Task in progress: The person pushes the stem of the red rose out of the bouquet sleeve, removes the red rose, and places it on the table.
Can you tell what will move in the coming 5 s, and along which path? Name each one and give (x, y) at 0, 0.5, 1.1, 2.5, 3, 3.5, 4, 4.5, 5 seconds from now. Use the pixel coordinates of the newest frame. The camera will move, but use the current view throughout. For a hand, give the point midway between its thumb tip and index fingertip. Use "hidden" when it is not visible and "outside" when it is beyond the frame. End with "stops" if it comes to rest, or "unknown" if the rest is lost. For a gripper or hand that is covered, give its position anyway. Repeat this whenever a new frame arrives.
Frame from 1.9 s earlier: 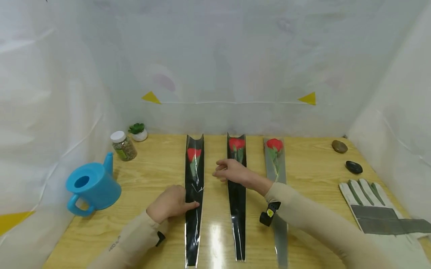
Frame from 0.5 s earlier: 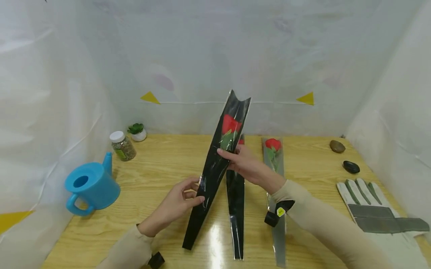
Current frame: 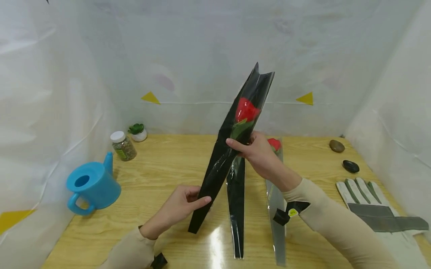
black plastic bouquet sleeve: (228, 148) (225, 154) (225, 159) (222, 170) (230, 161) (230, 164) (229, 165) (224, 173) (222, 174)
short-stemmed red rose: (238, 131) (234, 137) (234, 141) (232, 140) (244, 127) (245, 131) (244, 132) (232, 133) (230, 131)
left hand: (209, 202) (217, 199) (209, 209) (217, 198) (214, 204) (216, 196) (220, 197) (219, 196) (221, 189)
right hand: (230, 137) (227, 144) (225, 151) (216, 177) (227, 154) (236, 140) (233, 143) (220, 163) (216, 169)

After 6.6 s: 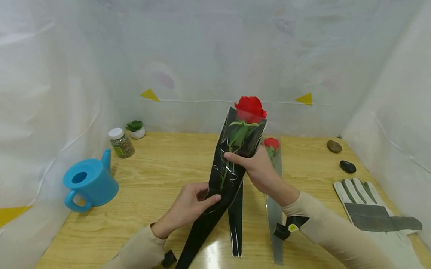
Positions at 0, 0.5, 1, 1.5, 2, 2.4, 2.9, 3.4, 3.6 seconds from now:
black plastic bouquet sleeve: (224, 183) (221, 184) (219, 186) (220, 185) (219, 183) (219, 191) (216, 191) (214, 191) (210, 192)
short-stemmed red rose: (239, 137) (233, 135) (233, 134) (245, 127) (252, 125) (240, 131) (245, 137) (251, 137) (264, 127)
left hand: (224, 195) (222, 192) (221, 190) (219, 193) (218, 188) (223, 188) (221, 191) (216, 195) (211, 196)
right hand: (233, 144) (224, 159) (222, 165) (232, 153) (232, 152) (226, 162) (243, 136) (253, 129) (265, 118)

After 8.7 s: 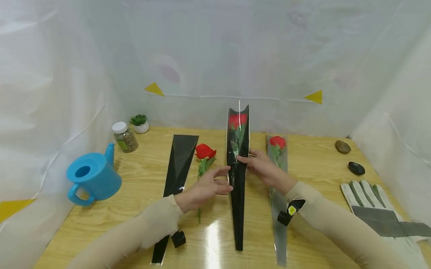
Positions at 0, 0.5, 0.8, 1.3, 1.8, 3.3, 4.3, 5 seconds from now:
black plastic bouquet sleeve: (237, 173) (237, 158) (247, 150) (252, 149) (249, 149) (266, 146) (259, 153) (262, 146)
long-stemmed leafy red rose: (237, 142) (254, 133) (267, 133) (271, 137) (270, 139) (291, 136) (296, 142) (298, 131)
left hand: (234, 177) (232, 167) (228, 165) (223, 174) (222, 173) (217, 180) (224, 178) (212, 182)
right hand: (239, 154) (247, 146) (259, 138) (269, 131) (258, 136) (272, 133) (253, 148) (281, 131)

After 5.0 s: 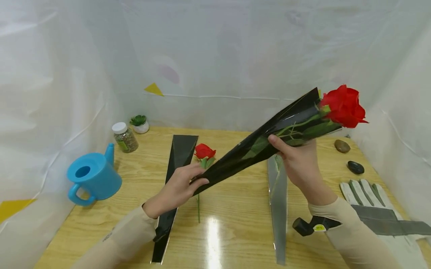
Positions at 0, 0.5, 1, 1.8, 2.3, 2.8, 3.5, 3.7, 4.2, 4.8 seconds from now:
black plastic bouquet sleeve: (259, 146) (258, 147) (248, 157) (251, 151) (243, 158) (237, 161) (224, 180) (223, 183) (229, 193) (230, 193)
long-stemmed leafy red rose: (296, 131) (297, 131) (297, 126) (306, 115) (303, 109) (301, 106) (283, 111) (277, 112) (274, 120) (289, 122)
left hand: (211, 181) (213, 181) (219, 183) (213, 191) (226, 188) (225, 189) (232, 179) (233, 184) (239, 188) (239, 196)
right hand: (279, 131) (278, 129) (261, 141) (276, 128) (261, 138) (255, 142) (244, 148) (242, 151) (277, 128) (293, 122)

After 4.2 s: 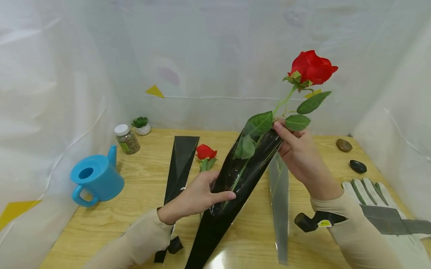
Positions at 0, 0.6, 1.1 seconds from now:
long-stemmed leafy red rose: (273, 119) (288, 121) (322, 100)
left hand: (239, 187) (240, 195) (237, 198)
right hand: (276, 127) (291, 120) (327, 90)

